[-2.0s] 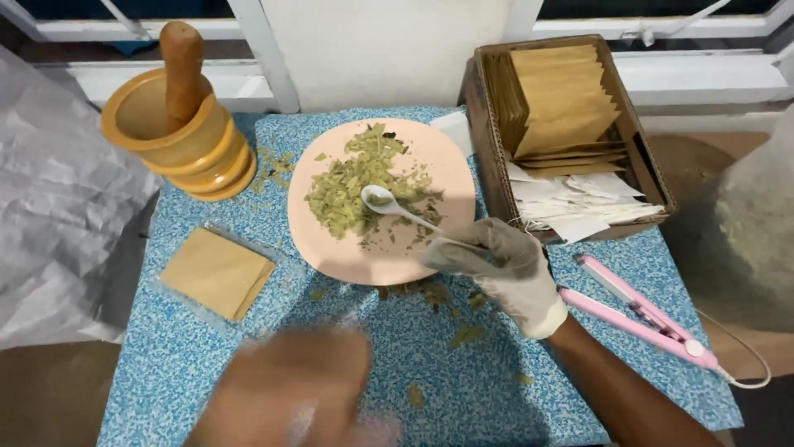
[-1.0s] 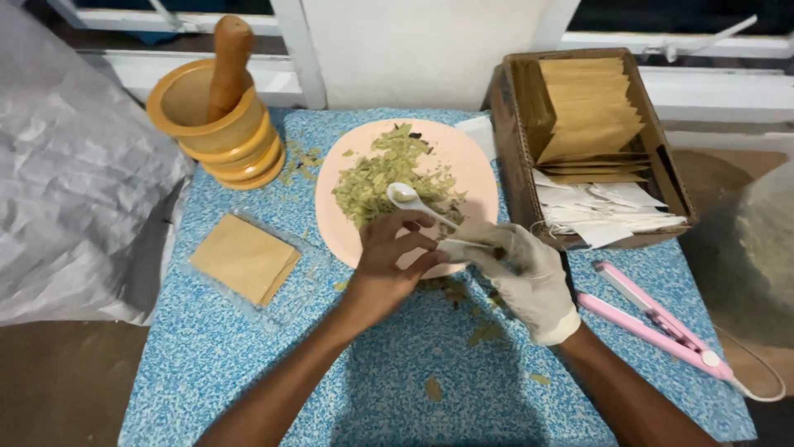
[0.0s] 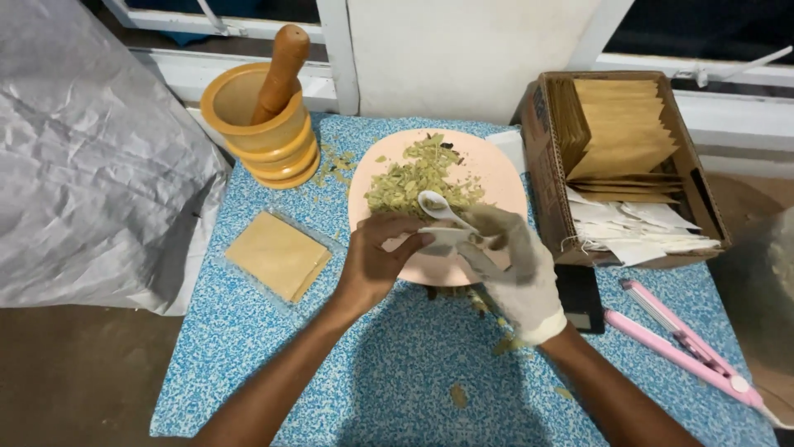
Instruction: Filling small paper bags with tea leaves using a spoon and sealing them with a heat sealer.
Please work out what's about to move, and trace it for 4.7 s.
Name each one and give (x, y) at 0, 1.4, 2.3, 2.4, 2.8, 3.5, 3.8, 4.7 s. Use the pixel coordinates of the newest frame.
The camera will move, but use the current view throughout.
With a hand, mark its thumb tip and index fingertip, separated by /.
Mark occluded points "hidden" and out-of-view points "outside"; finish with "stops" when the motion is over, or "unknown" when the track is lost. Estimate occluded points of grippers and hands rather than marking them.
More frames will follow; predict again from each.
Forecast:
white filled tea bag: (443, 240) (379, 211) (459, 227) (465, 227) (459, 235) (442, 228) (381, 207) (416, 227)
brown paper pouch: (277, 256) (277, 256) (451, 268) (455, 268) (454, 272) (449, 274) (494, 227) (507, 227)
left hand: (433, 236)/(432, 224) (367, 209)/(365, 207) (444, 224)/(446, 217) (450, 230)/(453, 221) (445, 248)/(441, 201) (432, 245)/(433, 236) (388, 219)/(394, 211) (432, 236)/(427, 232)
right hand: (452, 246)/(468, 219) (338, 285)/(339, 286) (474, 278)/(466, 267) (472, 275)/(464, 260) (480, 282)/(472, 263) (482, 274)/(471, 259) (528, 234)/(524, 215) (526, 229)/(521, 223)

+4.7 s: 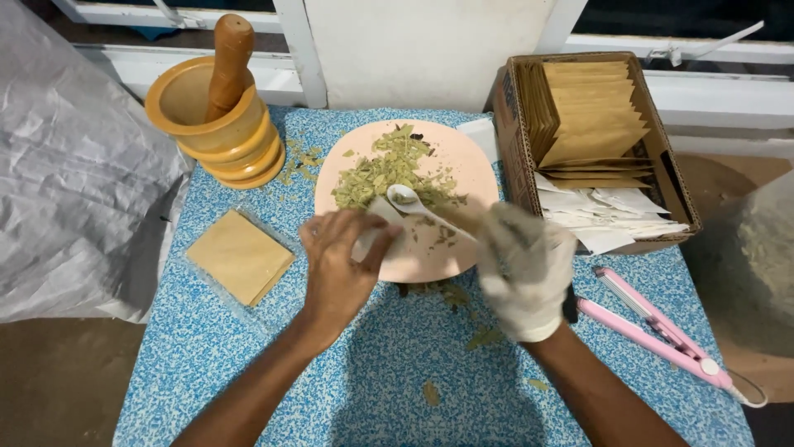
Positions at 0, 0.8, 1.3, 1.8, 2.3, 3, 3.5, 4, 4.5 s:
white filled tea bag: (378, 223) (399, 260) (400, 252) (402, 257) (402, 263) (383, 227) (379, 254) (384, 261) (381, 263)
brown paper pouch: (466, 221) (430, 299) (422, 298) (426, 295) (419, 305) (425, 202) (414, 227) (417, 202) (405, 209)
left hand: (395, 233)/(391, 228) (416, 266)/(413, 267) (411, 261)/(408, 257) (415, 267)/(412, 263) (417, 268)/(415, 267) (398, 234)/(388, 235) (417, 252)/(391, 248) (407, 248)/(397, 257) (402, 246)/(398, 256)
right hand: (490, 221)/(485, 215) (431, 267)/(420, 255) (427, 260)/(419, 253) (446, 266)/(438, 255) (432, 274)/(437, 271) (450, 237)/(466, 258) (424, 260)/(446, 273) (428, 249)/(430, 237) (441, 230)/(438, 270)

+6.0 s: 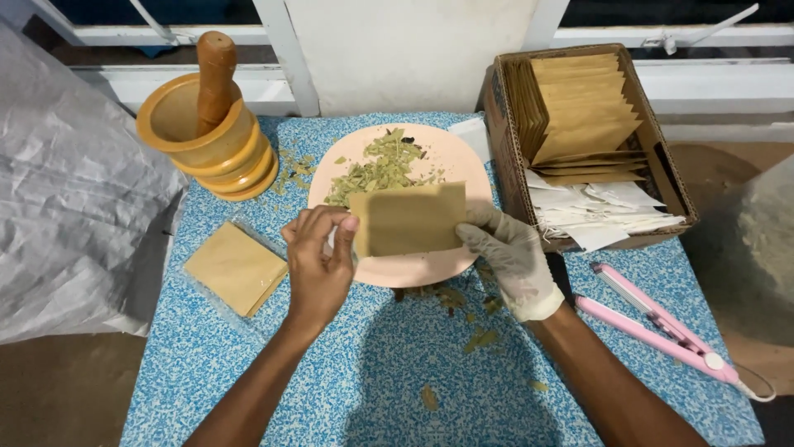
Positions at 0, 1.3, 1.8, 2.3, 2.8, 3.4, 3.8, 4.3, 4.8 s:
white filled tea bag: hidden hidden hidden hidden (345, 245) (345, 249) (363, 225) (347, 250) (352, 247)
brown paper pouch: (408, 220) (409, 221) (416, 221) (422, 229) (420, 226) (425, 229) (424, 231) (429, 230) (432, 235)
left hand: (352, 221)/(360, 227) (357, 223)/(365, 232) (359, 225)/(369, 232) (366, 226)/(376, 230) (364, 226)/(373, 230) (368, 228)/(377, 232) (368, 228)/(378, 233) (371, 229)/(380, 234) (374, 232)/(382, 238)
right hand: (466, 228)/(455, 217) (462, 242)/(458, 221) (495, 288)/(470, 218) (456, 231)/(464, 213) (460, 234)/(464, 211) (453, 241)/(453, 226) (478, 231)/(476, 240) (484, 233)/(486, 255) (475, 243)/(478, 256)

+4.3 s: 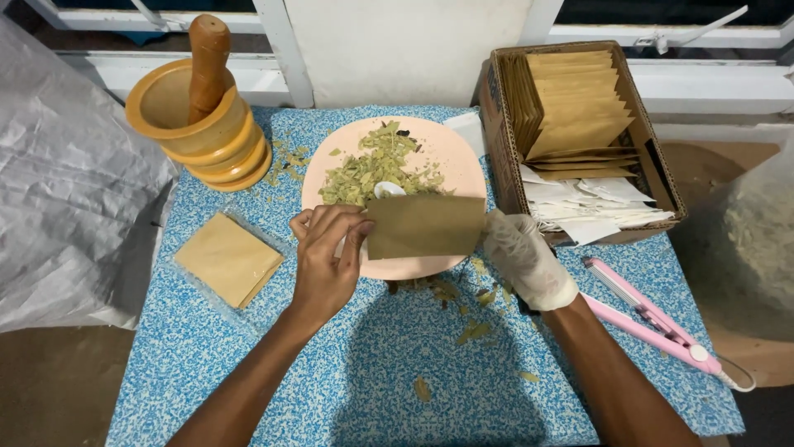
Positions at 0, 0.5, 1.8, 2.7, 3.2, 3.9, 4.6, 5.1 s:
white filled tea bag: (342, 245) (347, 242) (372, 224) (364, 223) (350, 242) (432, 301) (441, 302) (443, 262)
brown paper pouch: (424, 226) (427, 231) (435, 234) (430, 240) (434, 233) (408, 265) (405, 269) (391, 246)
left hand: (366, 224)/(376, 229) (370, 227)/(378, 233) (381, 237)/(381, 229) (370, 227)/(373, 227) (381, 235)/(379, 235) (416, 291)/(381, 211) (429, 305)/(407, 239) (409, 278)/(382, 219)
right hand: (480, 230)/(481, 252) (470, 239)/(473, 253) (468, 247)/(448, 238) (469, 255)/(450, 253) (500, 236)/(456, 241) (467, 230)/(444, 266) (461, 226)/(396, 243) (504, 204)/(422, 232)

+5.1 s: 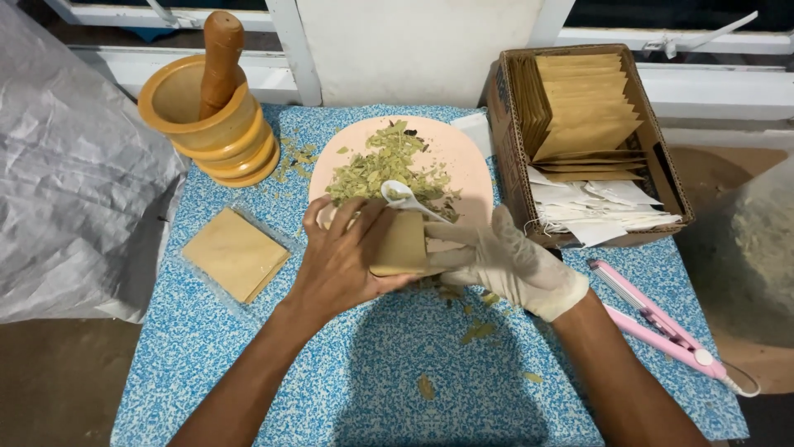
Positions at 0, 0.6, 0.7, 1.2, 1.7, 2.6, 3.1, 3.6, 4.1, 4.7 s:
white filled tea bag: (449, 258) (456, 236) (448, 230) (474, 204) (464, 209) (458, 217) (451, 223) (443, 234) (429, 249) hidden
brown paper pouch: (397, 242) (429, 293) (419, 276) (399, 235) (403, 236) (401, 234) (401, 236) (403, 241) (386, 252) (396, 267)
left hand: (414, 274)/(389, 215) (446, 318)/(441, 270) (443, 302)/(428, 244) (426, 259)/(386, 205) (436, 262)/(390, 209) (434, 259)/(386, 205) (430, 265)/(390, 205) (431, 268)/(396, 207) (410, 297)/(401, 218) (418, 320)/(415, 221)
right hand: (511, 201)/(428, 228) (432, 243)/(430, 223) (451, 231)/(448, 218) (453, 222)/(478, 189) (458, 223)/(469, 209) (444, 234)/(458, 219) (447, 228)/(457, 215) (435, 222)/(443, 217) (446, 253)/(435, 245) (446, 270)/(444, 286)

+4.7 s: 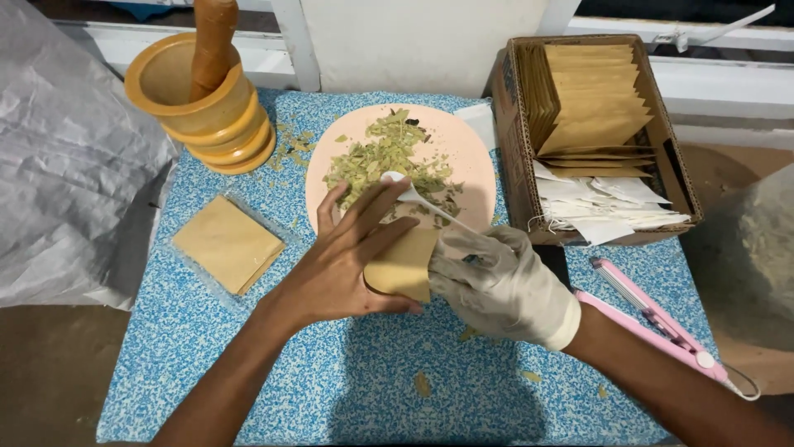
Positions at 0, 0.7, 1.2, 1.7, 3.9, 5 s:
brown paper pouch: (397, 263) (409, 270) (411, 277) (398, 259) (398, 244) (426, 262)
left hand: (419, 318)/(418, 216) (425, 322)/(425, 228) (429, 325)/(427, 234) (419, 310)/(415, 215) (423, 293)/(411, 209) (424, 241)/(419, 239)
right hand: (450, 268)/(447, 284) (452, 291)/(458, 298) (438, 293)/(466, 303) (472, 277)/(456, 250) (451, 268)/(408, 261) (421, 251)/(416, 228)

